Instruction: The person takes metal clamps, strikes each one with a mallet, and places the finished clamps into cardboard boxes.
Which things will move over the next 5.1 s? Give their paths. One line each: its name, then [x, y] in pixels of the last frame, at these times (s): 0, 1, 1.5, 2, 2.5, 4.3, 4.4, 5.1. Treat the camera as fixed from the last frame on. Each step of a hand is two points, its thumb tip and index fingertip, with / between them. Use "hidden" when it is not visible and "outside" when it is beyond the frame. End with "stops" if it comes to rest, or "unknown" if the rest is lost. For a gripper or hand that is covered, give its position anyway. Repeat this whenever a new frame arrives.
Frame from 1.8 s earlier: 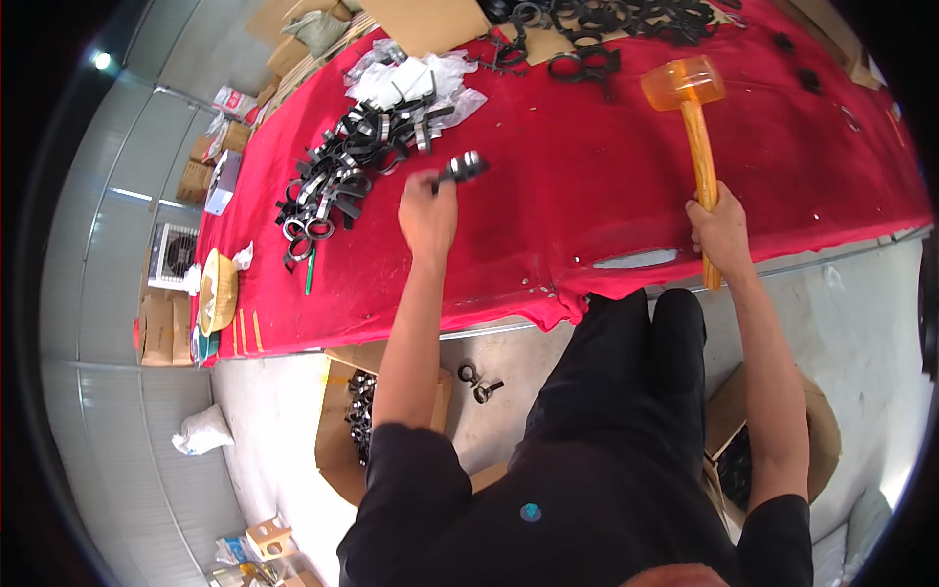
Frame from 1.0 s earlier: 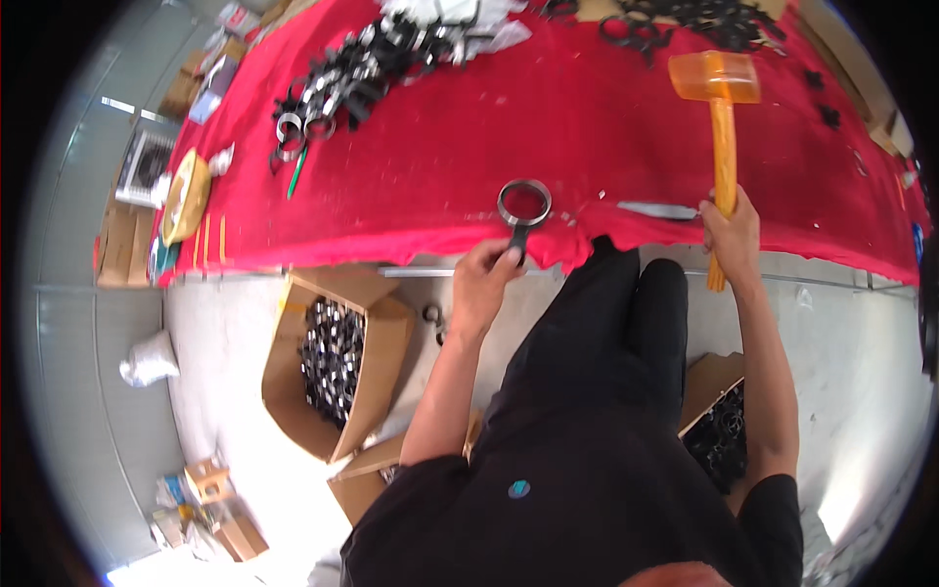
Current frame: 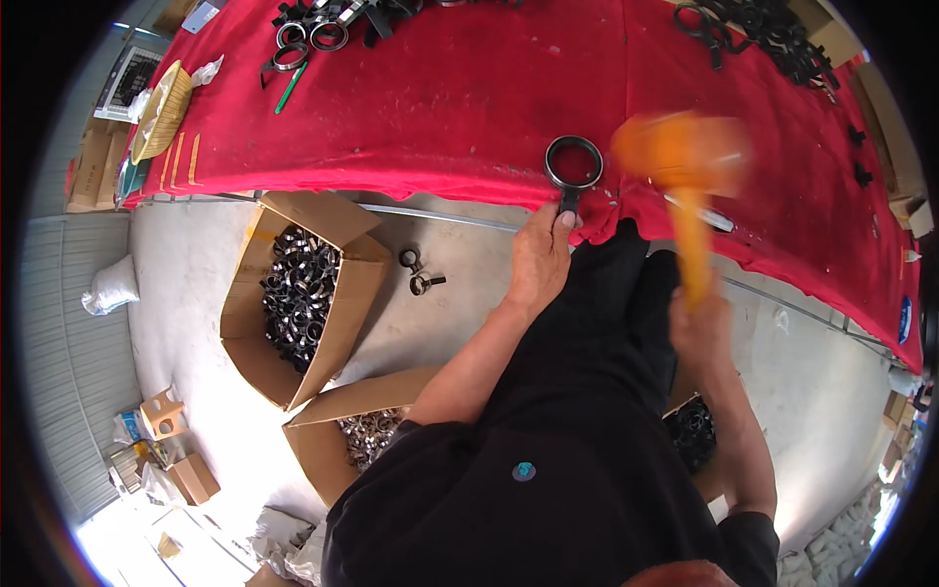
orange mallet with wooden handle: [687, 191] [623, 111] [658, 152] [779, 124] [768, 128] [762, 128] [762, 128] [682, 200]
left hand: [566, 214]/[566, 220] [571, 217]/[563, 230] [555, 213]/[557, 223] [329, 291]/[313, 287] [333, 56]/[322, 46] [527, 216]/[529, 218] [531, 220]/[533, 221] [554, 210]/[555, 224]
right hand: [688, 285]/[703, 276] [704, 212]/[702, 188] [687, 266]/[692, 251] [749, 198]/[751, 193] [740, 191]/[743, 190] [738, 190]/[738, 191] [738, 190]/[738, 191] [668, 307]/[686, 293]

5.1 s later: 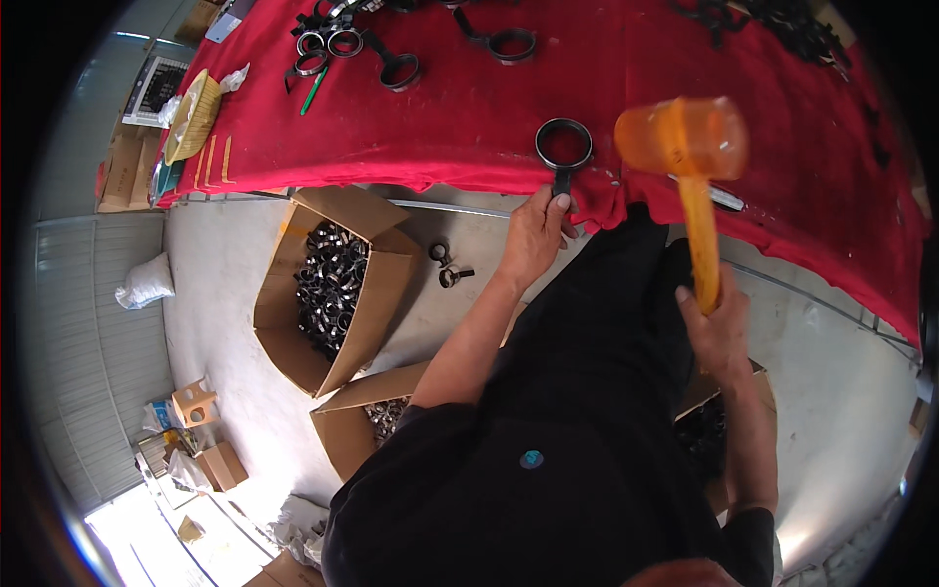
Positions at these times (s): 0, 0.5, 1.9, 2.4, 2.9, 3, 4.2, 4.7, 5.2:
orange mallet with wooden handle: [693, 179] [696, 114] [712, 103] [785, 105] [778, 108] [776, 106] [779, 117] [775, 114] [742, 152]
black and silver ring clamp: [508, 44] [508, 44] [508, 44] [508, 44] [491, 41] [480, 29] [512, 73] [554, 146] [562, 147]
left hand: [566, 193]/[569, 208] [570, 195]/[574, 213] [556, 197]/[561, 209] [320, 269]/[302, 262] [452, 56]/[471, 29] [458, 50]/[467, 29] [506, 110]/[519, 135] [536, 180]/[555, 191] [563, 187]/[569, 200]
right hand: [682, 289]/[701, 275] [692, 236]/[709, 221] [709, 225]/[722, 213] [762, 179]/[767, 176] [757, 175]/[759, 177] [756, 173]/[758, 175] [756, 177]/[759, 179] [755, 173]/[757, 173] [709, 255]/[725, 244]

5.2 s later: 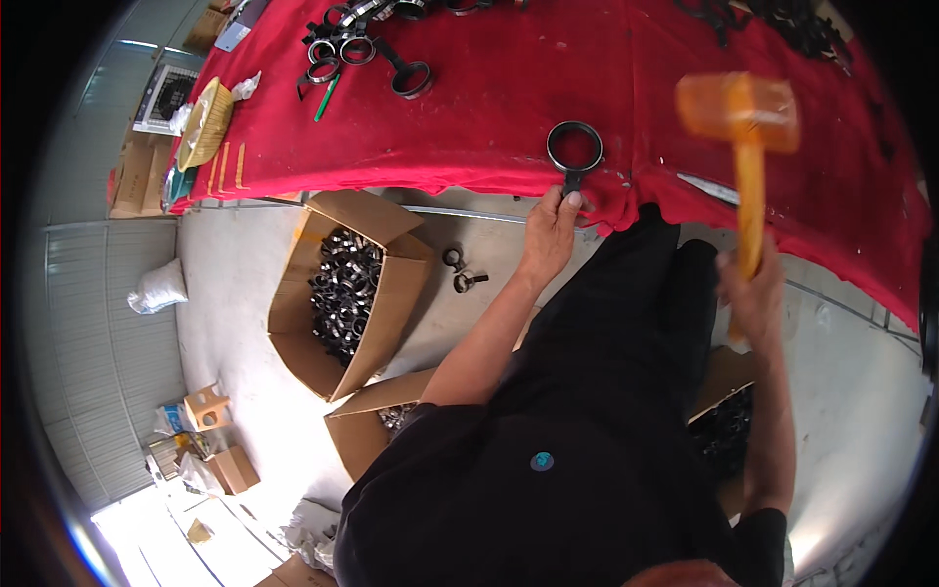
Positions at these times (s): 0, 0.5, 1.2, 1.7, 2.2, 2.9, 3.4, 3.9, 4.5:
orange mallet with wooden handle: [748, 151] [675, 174] outside outside [721, 53] [753, 99] [760, 107] [777, 208] [793, 180]
black and silver ring clamp: [574, 151] [586, 152] [595, 154] [594, 154] [581, 156] [380, 236] hidden hidden hidden
black and silver ring clamp: [409, 76] [409, 76] [409, 76] [409, 76] [409, 76] [409, 76] [409, 76] [455, 73] [509, 74]
left hand: [576, 191]/[581, 204] [589, 190]/[590, 208] [591, 194]/[587, 211] [591, 193]/[591, 210] [580, 193]/[583, 212] [388, 268]/[397, 273] [342, 131]/[349, 100] [427, 58]/[424, 60] [497, 89]/[490, 72]
right hand: [719, 255]/[735, 244] [691, 265]/[707, 253] [708, 148]/[723, 126] [725, 133]/[734, 113] [732, 196]/[742, 180] [752, 187]/[753, 181] [754, 175]/[753, 178] [765, 179]/[764, 180] [780, 169]/[782, 182]

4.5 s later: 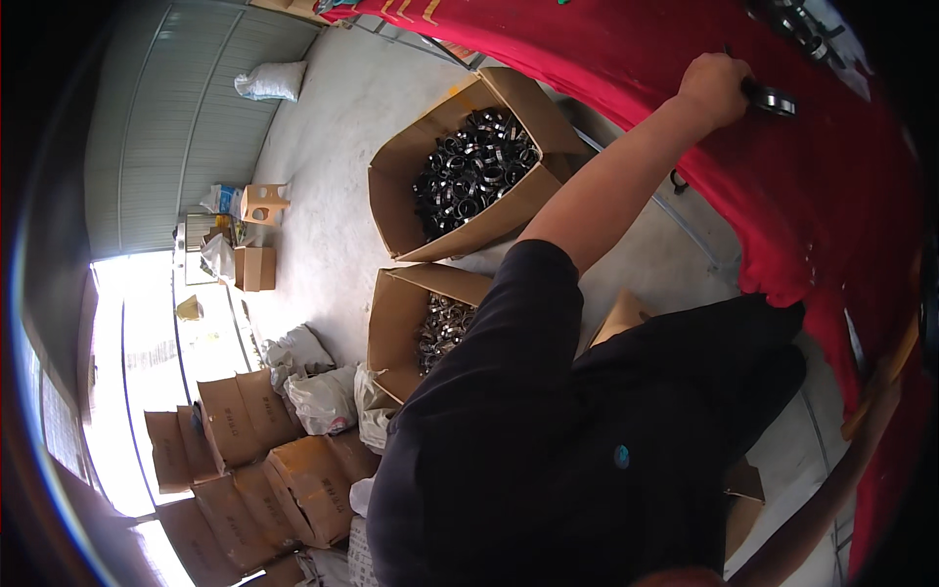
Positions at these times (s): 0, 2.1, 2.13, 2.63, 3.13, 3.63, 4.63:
orange mallet with wooden handle: [889, 374] hidden hidden hidden hidden hidden [917, 303]
black and silver ring clamp: [769, 100] [785, 219] [786, 217] [790, 223] [785, 226] [770, 201] hidden
left hand: [746, 100]/[747, 81] [767, 253]/[759, 267] [768, 253]/[760, 268] [771, 257]/[764, 272] [769, 256]/[759, 273] [737, 225]/[745, 246] outside
right hand: [888, 356]/[881, 367] [858, 376]/[869, 374] [861, 375]/[873, 373] unknown

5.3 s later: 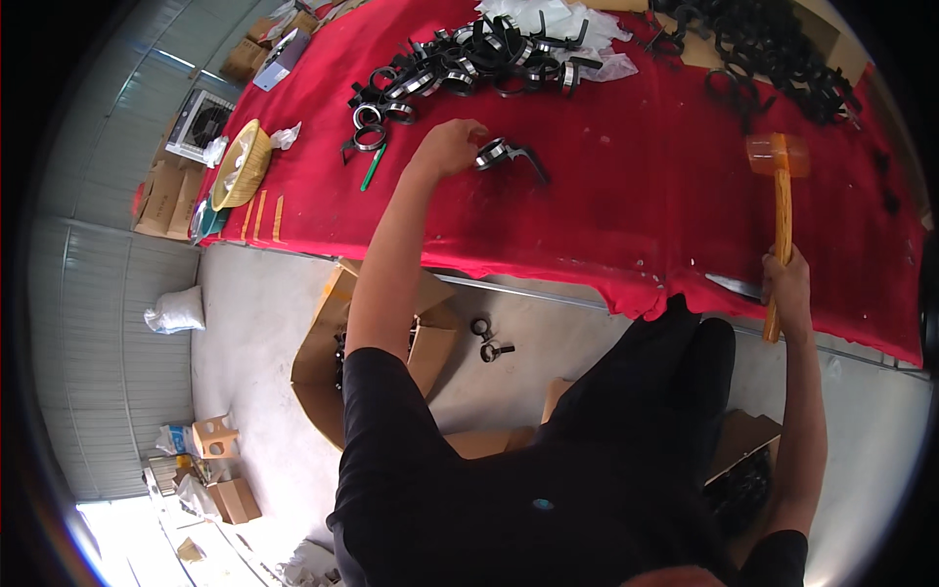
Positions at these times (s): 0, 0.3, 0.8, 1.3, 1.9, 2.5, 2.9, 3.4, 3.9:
orange mallet with wooden handle: [782, 188] [784, 193] [773, 187] [784, 181] [716, 207] [725, 211] [737, 38] [762, 131] [629, 148]
black and silver ring clamp: [499, 154] [525, 165] [485, 142] [566, 233] [582, 247] [592, 246] [587, 246] [476, 292] hidden
left hand: [476, 145]/[486, 130] [522, 139]/[485, 164] [507, 166]/[491, 181] [584, 273]/[587, 276] [589, 286]/[593, 299] [598, 288]/[603, 299] [595, 286]/[598, 298] [488, 337]/[486, 336] [335, 190]/[314, 190]
right hand: [768, 255]/[770, 254] [767, 259]/[771, 255] [758, 258]/[761, 254] [763, 258]/[767, 256] [711, 330]/[729, 314] [712, 319]/[722, 299] [720, 223]/[734, 196] [751, 243]/[754, 232] [665, 237]/[665, 188]

